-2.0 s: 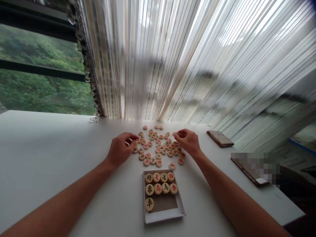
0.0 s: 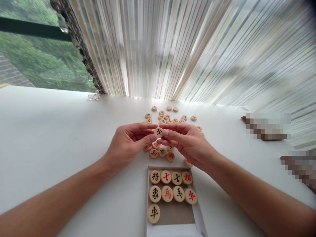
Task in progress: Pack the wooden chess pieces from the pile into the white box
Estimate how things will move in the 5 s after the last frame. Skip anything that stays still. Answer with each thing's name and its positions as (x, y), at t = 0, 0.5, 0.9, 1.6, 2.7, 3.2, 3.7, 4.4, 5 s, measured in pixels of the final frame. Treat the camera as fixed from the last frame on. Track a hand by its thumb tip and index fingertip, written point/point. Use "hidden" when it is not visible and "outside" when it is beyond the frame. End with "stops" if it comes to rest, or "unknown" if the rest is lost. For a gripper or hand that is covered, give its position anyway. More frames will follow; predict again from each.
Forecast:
left hand: (161, 137)/(159, 126) (163, 140)/(161, 129) (163, 143)/(166, 133) (162, 138)/(162, 134) (160, 138)/(161, 128) (163, 146)/(165, 134) (161, 138)/(159, 129) (162, 141)/(160, 132) (162, 141)/(160, 129)
right hand: (161, 132)/(159, 126) (157, 140)/(154, 133) (156, 135)/(158, 141) (153, 145)/(150, 137) (155, 147)/(152, 134) (154, 143)/(156, 142) (155, 149)/(149, 133) (156, 144)/(155, 132) (156, 143)/(157, 131)

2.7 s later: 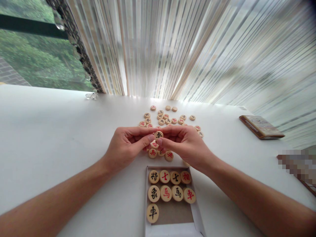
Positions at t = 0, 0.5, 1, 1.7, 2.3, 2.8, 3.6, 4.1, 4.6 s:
left hand: (158, 138)/(160, 128) (161, 146)/(163, 133) (160, 138)/(157, 129) (160, 141)/(158, 132) (160, 141)/(159, 129) (161, 143)/(159, 130) (159, 138)/(160, 128) (160, 137)/(162, 128) (162, 144)/(157, 131)
right hand: (153, 147)/(151, 134) (153, 143)/(154, 142) (153, 149)/(148, 133) (155, 144)/(153, 132) (155, 144)/(156, 131) (156, 146)/(157, 131) (157, 142)/(156, 128) (157, 141)/(157, 130) (155, 145)/(156, 132)

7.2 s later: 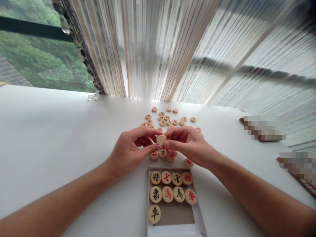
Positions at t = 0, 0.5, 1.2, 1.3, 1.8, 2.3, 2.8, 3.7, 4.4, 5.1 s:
round wooden chess piece with black character: (161, 140) (159, 136) (156, 139) (157, 140) (162, 138) (162, 142) (166, 207) hidden hidden hidden
left hand: (165, 148)/(164, 135) (162, 144)/(161, 132) (159, 142)/(159, 137) (158, 143)/(160, 139) (158, 141)/(157, 134) (158, 139)/(155, 131) (153, 134)/(154, 131) (154, 138)/(155, 134) (154, 138)/(155, 134) (152, 136)/(154, 132)
right hand: (161, 151)/(159, 142) (160, 143)/(155, 139) (156, 150)/(157, 139) (154, 152)/(156, 140) (159, 145)/(155, 135) (161, 146)/(158, 141) (169, 212)/(164, 200) (161, 225)/(157, 223) (157, 227)/(157, 228) (180, 195)/(180, 197)

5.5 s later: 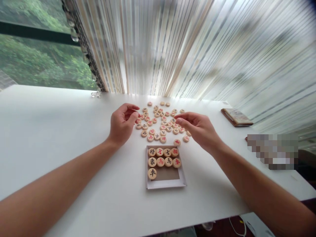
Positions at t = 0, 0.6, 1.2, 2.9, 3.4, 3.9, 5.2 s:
left hand: (137, 114)/(138, 110) (139, 116)/(141, 116) (141, 117)/(141, 117) (141, 120)/(143, 120) (142, 118)/(143, 117) stops
right hand: (174, 120)/(173, 120) (180, 116)/(179, 123) (182, 113)/(179, 123) (180, 120)/(178, 123) (180, 114)/(177, 125) (180, 114)/(177, 124) (187, 102)/(182, 114)

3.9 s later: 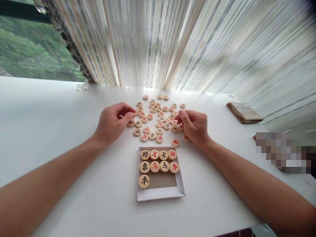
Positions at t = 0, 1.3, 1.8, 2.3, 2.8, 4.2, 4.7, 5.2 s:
round wooden chess piece with red character: hidden hidden hidden hidden hidden hidden (179, 122) (163, 125)
left hand: (134, 114)/(135, 113) (136, 114)/(137, 116) (135, 114)/(136, 116) (136, 114)/(136, 116) (135, 113)/(135, 115) (135, 113)/(135, 116) (136, 113)/(135, 115) (146, 124)/(145, 123)
right hand: (179, 109)/(175, 121) (188, 95)/(182, 110) (179, 105)/(179, 112) (179, 110)/(178, 112) (183, 116)/(183, 115) (184, 125)/(187, 125) (178, 123)/(179, 122) (160, 131)/(161, 123)

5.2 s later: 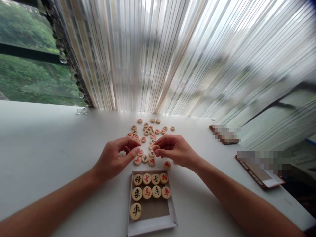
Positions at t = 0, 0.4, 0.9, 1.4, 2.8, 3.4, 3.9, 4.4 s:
round wooden chess piece with red character: (156, 148) (154, 160) (150, 187) (151, 192) (152, 192) (151, 195) (151, 194) (151, 190)
left hand: (140, 148)/(139, 146) (157, 162)/(157, 158) (152, 191)/(157, 188) (152, 201)/(154, 184) (147, 197)/(160, 185) (151, 201)/(156, 184) (152, 198)/(156, 184) (150, 195)/(153, 185)
right hand: (152, 154)/(154, 146) (152, 166)/(149, 155) (151, 193)/(149, 187) (149, 194)/(146, 182) (151, 200)/(153, 189) (149, 219)/(151, 188) (149, 214)/(152, 188) (150, 207)/(151, 184)

